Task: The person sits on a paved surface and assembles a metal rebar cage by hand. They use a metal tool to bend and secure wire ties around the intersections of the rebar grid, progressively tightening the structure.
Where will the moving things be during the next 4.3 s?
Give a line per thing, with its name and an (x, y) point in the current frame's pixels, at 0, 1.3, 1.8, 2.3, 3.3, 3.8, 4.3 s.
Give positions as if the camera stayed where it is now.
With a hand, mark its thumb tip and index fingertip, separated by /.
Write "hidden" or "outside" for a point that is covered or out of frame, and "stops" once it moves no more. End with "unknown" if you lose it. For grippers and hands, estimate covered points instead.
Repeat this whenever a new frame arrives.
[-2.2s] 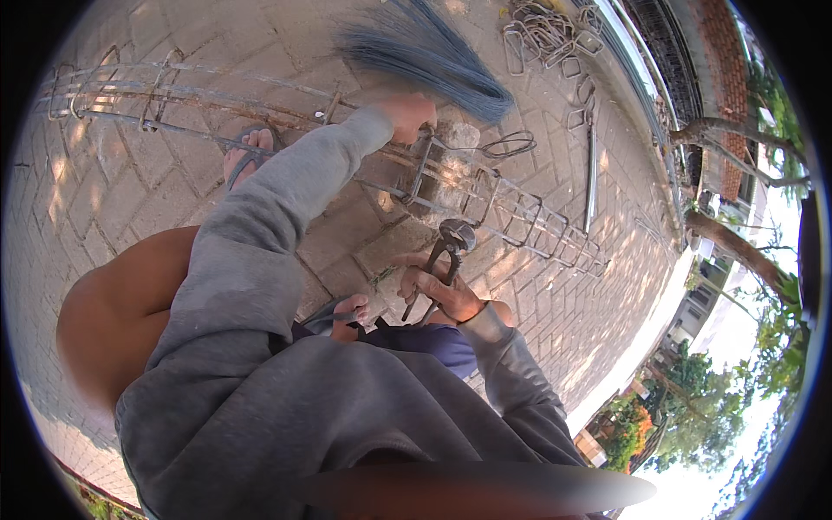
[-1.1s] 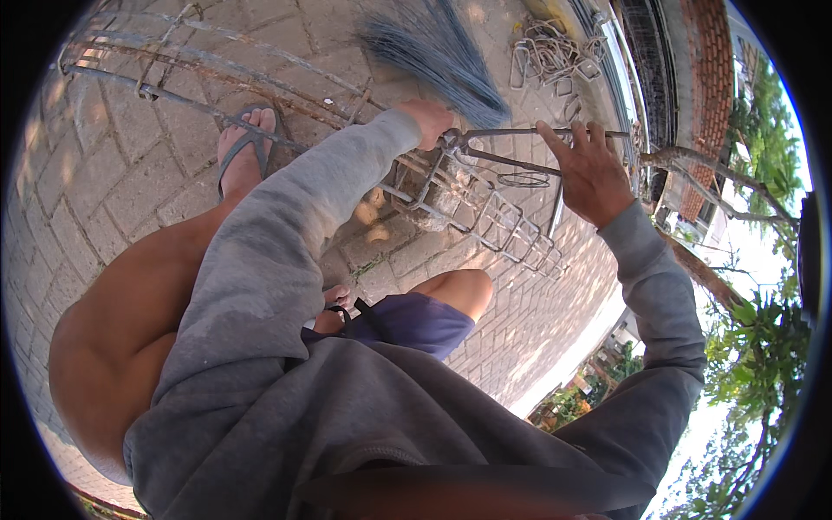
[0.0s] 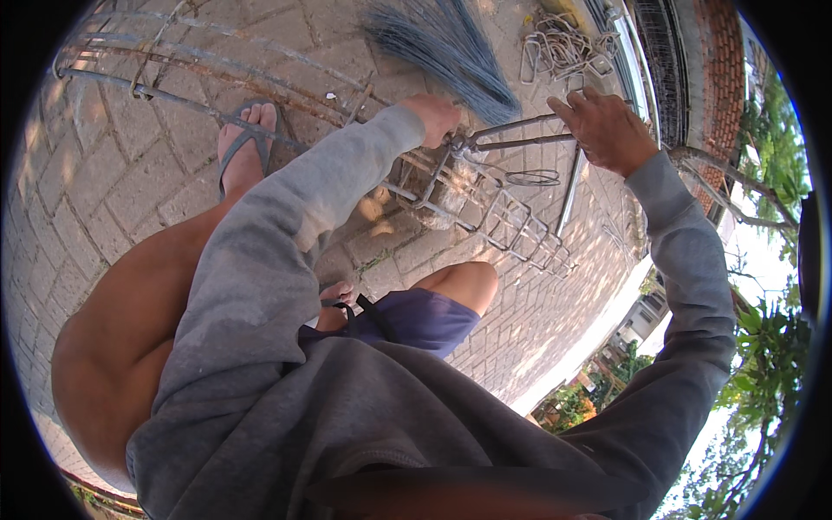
long steel pincers: (523, 134) (490, 209) (500, 207) (503, 213) (506, 174) (505, 181) (512, 177)
looped length of tie wire: (532, 177) (454, 230) (534, 144) hidden hidden (446, 219) hidden
left hand: (431, 134)/(443, 126) (425, 136)/(431, 132) (429, 132)/(442, 130) (426, 132)/(443, 130) (543, 197)/(550, 179) (555, 217)/(562, 203) (563, 224)/(579, 191)
right hand: (583, 130)/(562, 110) (508, 239)/(510, 265) (522, 266)/(525, 254) (522, 246)/(529, 276) (569, 227)/(573, 214) (558, 247)/(564, 241) (575, 221)/(579, 209)

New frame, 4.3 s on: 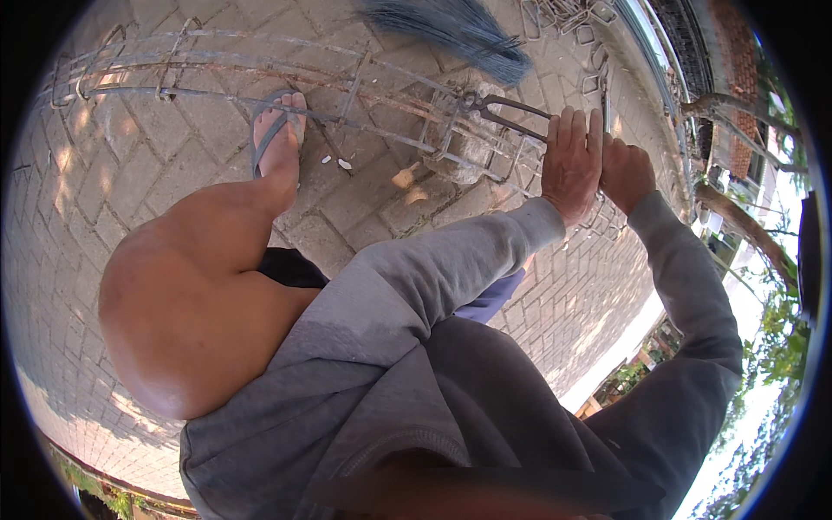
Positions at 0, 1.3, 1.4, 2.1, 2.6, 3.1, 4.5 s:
long steel pincers: (529, 121) (516, 124) (513, 122) (549, 168) (516, 176) (473, 118) (480, 140)
left hand: (589, 160)/(595, 120) (578, 163)/(571, 133) (569, 155)/(566, 131) (522, 26)/outside (465, 69)/(472, 65) (460, 95)/(464, 92) (397, 106)/(417, 129)
right hand: (603, 159)/(604, 146) (577, 180)/(587, 183) (580, 162)/(589, 157) (551, 217)/(539, 229) (496, 262)/(477, 202) (428, 173)/(466, 147) (419, 202)/(407, 185)

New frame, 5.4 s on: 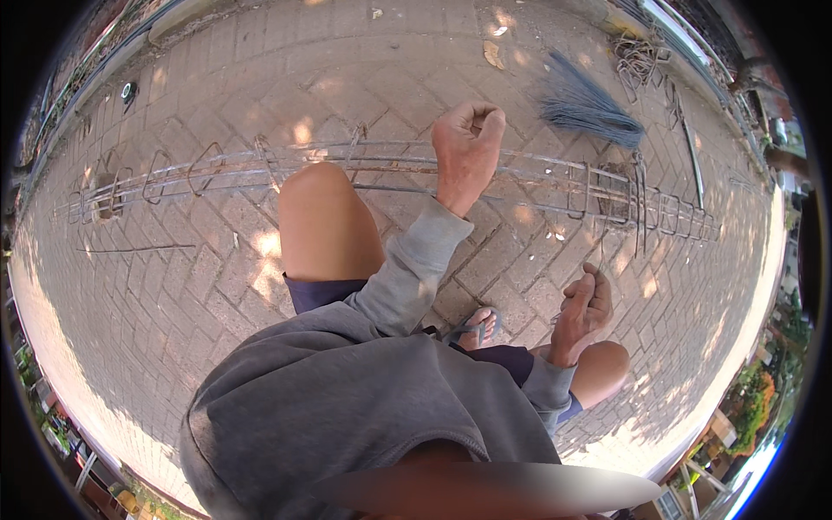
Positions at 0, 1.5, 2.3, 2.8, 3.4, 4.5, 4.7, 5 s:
long steel pincers: (640, 201) (635, 189) (547, 146) (443, 183) (447, 200) (413, 261) stops
square rebar stirrup: (355, 152) (355, 152) (355, 152) (355, 152) (355, 152) (355, 152) (473, 143) (454, 128)
square rebar stirrup: (268, 162) (268, 162) (268, 162) (268, 162) (410, 135) (379, 142) (365, 146) (345, 143)
left hand: (492, 116)/(496, 120) (304, 162)/(310, 168) (307, 172)/(316, 132) (313, 178)/(329, 140) (358, 140)/(386, 125) (363, 145)/(379, 92) (353, 182)/(369, 104) (355, 188)/(371, 112)
right hand: (591, 274)/(583, 264) (629, 207)/(646, 206) (534, 185)/(549, 191) (462, 246)/(475, 250) (424, 243)/(435, 252) (427, 280)/(447, 263) (461, 199)/(475, 200) (472, 167)/(479, 163)

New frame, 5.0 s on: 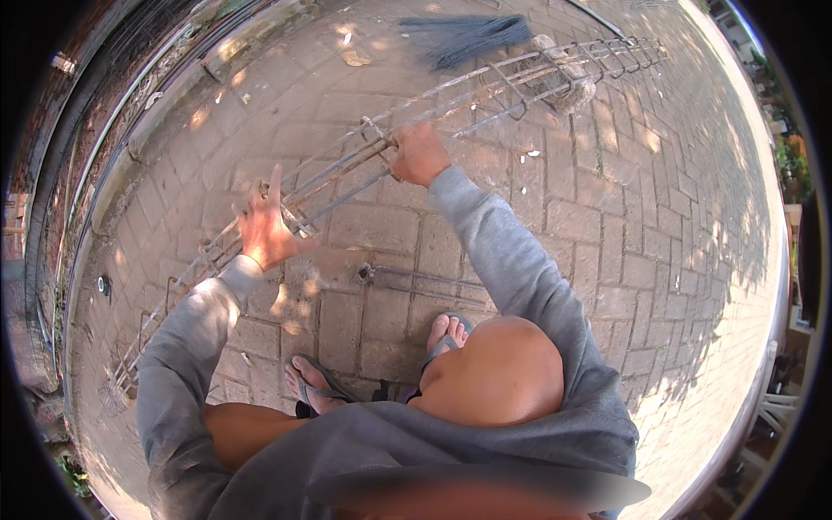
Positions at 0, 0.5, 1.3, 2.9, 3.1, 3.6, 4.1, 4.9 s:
square rebar stirrup: (380, 146) (438, 120) (363, 158) stops
square rebar stirrup: (293, 218) (309, 210) (360, 171) (276, 222) stops
square rebar stirrup: (201, 281) (201, 281) (201, 281) (201, 281) (201, 281) (193, 285) (183, 291) (235, 259)
left hand: (309, 241)/(274, 166) (323, 233)/(289, 160) (375, 194)/(348, 125) (302, 251)/(276, 177) (302, 246)/(273, 173) (202, 232)/(181, 212) (171, 267)/(167, 279) (220, 230)/(215, 239)
right hand: (396, 150)/(401, 143) (448, 122)/(453, 122) (454, 228)/(453, 224) (405, 308)/(404, 304) (407, 300)/(405, 296) (408, 296)/(405, 292) (403, 238)/(405, 236) (402, 207)/(405, 205)

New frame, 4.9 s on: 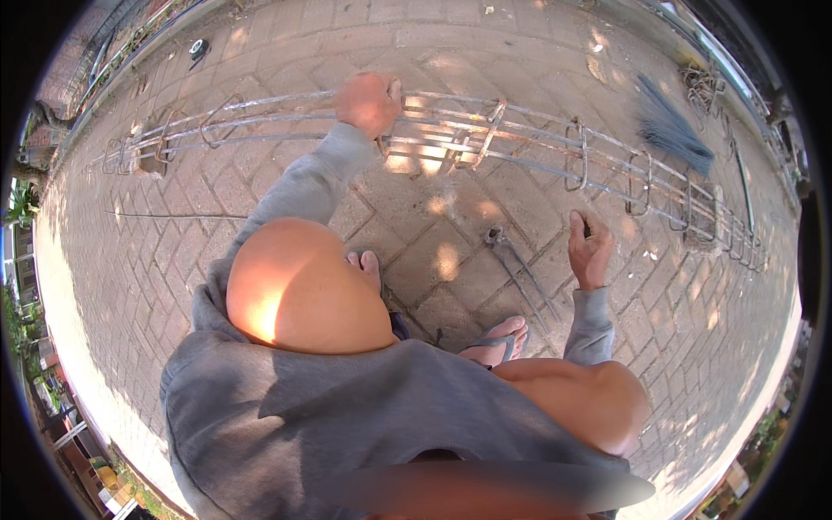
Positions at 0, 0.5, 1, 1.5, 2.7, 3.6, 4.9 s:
square rebar stirrup: (224, 121) (224, 121) (224, 121) (224, 121) (224, 121) (229, 132) (271, 124)
left hand: (401, 89)/(383, 90) (461, 172)/(509, 104) (479, 170)/(509, 101) (394, 84)/(379, 58) (298, 76)/(290, 83) (237, 137)/(233, 142) (261, 120)/(257, 118)
right hand: (573, 216)/(574, 215) (577, 159)/(581, 162) (584, 163)/(585, 165) (596, 222)/(593, 229) (573, 298)/(598, 293) (580, 306)/(595, 310) (559, 272)/(563, 265)

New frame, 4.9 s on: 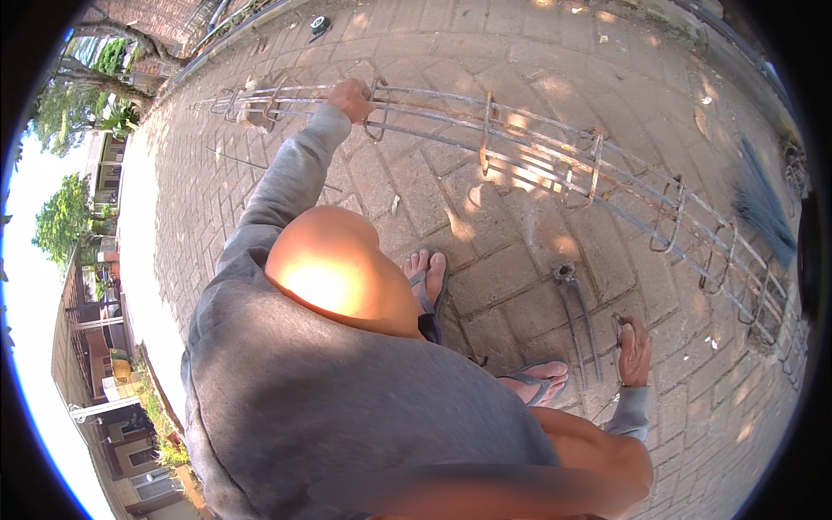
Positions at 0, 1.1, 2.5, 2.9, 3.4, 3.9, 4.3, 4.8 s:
square rebar stirrup: (377, 110) (416, 113) (416, 113) (416, 113) (416, 113) (416, 105) (416, 111) (431, 105)
square rebar stirrup: (274, 104) (274, 104) (354, 101) stops
left hand: (369, 105)/(365, 102) (305, 161)/(304, 153) (368, 122)/(364, 116) (340, 128)/(337, 116) (278, 133)/(284, 97) (389, 132)/(452, 92) (408, 144)/(453, 97) (422, 148)/(456, 105)
right hand: (617, 330)/(624, 325) (537, 283)/(542, 258) (471, 141)/(484, 124) (520, 246)/(538, 218) (590, 304)/(613, 311) (578, 352)/(597, 361) (569, 265)/(590, 269) (462, 252)/(472, 243)

